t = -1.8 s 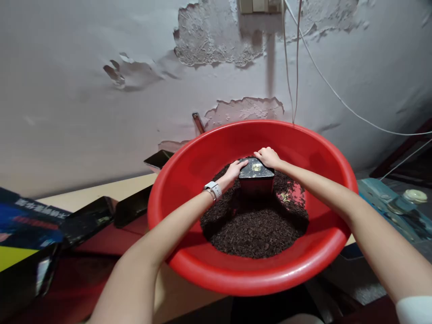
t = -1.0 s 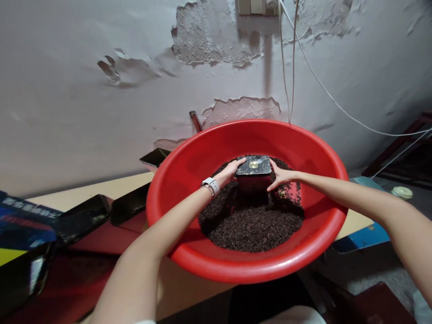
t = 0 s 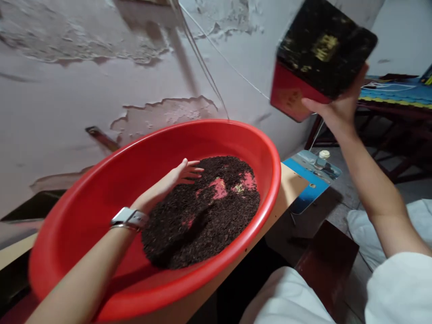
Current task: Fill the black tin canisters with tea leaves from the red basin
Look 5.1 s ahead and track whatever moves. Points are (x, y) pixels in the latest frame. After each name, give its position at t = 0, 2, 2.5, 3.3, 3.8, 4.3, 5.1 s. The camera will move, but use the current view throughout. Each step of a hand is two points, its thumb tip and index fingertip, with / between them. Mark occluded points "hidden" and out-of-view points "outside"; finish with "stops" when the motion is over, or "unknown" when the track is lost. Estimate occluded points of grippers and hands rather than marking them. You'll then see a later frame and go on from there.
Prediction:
open red and black tin canister: hidden outside outside (200, 190) (216, 189) (203, 185) (207, 188)
gold inner tin lid: hidden outside outside (210, 185) (227, 186) (312, 140) (289, 177)
left hand: (190, 157)/(202, 162) outside unknown

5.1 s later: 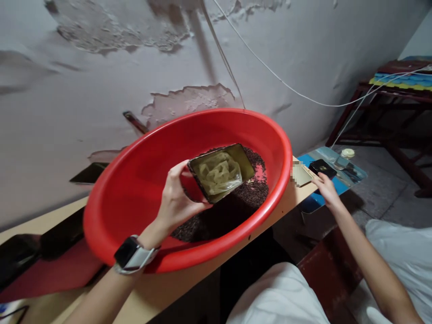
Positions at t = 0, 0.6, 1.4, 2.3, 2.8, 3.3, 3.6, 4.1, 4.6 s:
open red and black tin canister: (216, 176) (222, 184) hidden (309, 172) (317, 176) stops
clear plastic liner bag: (220, 175) (225, 183) hidden (310, 163) (324, 156) (319, 158) (318, 147) (329, 163) (318, 168)
left hand: (213, 195)/(189, 161) (218, 204)/(194, 165) unknown
right hand: (311, 178)/(314, 173) (232, 175)/(233, 182) unknown

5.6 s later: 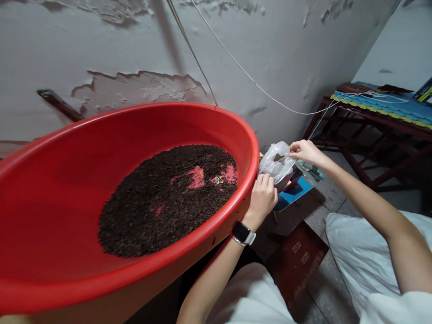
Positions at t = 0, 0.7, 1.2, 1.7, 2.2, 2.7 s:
clear plastic liner bag: (277, 161) (270, 169) (277, 162) (277, 165) stops
left hand: (275, 184)/(276, 186) (268, 186)/(273, 177) (266, 185)/(267, 173) (274, 185)/(270, 170) (276, 187)/(270, 173) (274, 194)/(272, 177)
right hand: (289, 157)/(289, 156) (274, 169)/(270, 171) (282, 150)/(286, 150) (270, 152)/(272, 154) (262, 157)/(267, 159) (264, 158)/(266, 157)

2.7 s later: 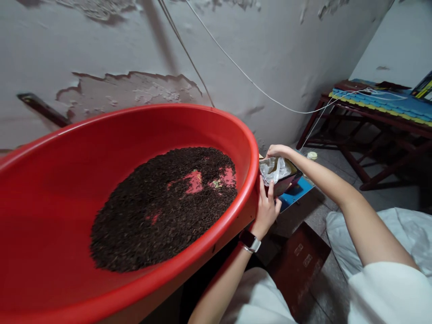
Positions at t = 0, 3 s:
left hand: (275, 198)/(273, 181) (260, 178)/(263, 185)
right hand: (263, 160)/(265, 159) (290, 162)/(298, 169)

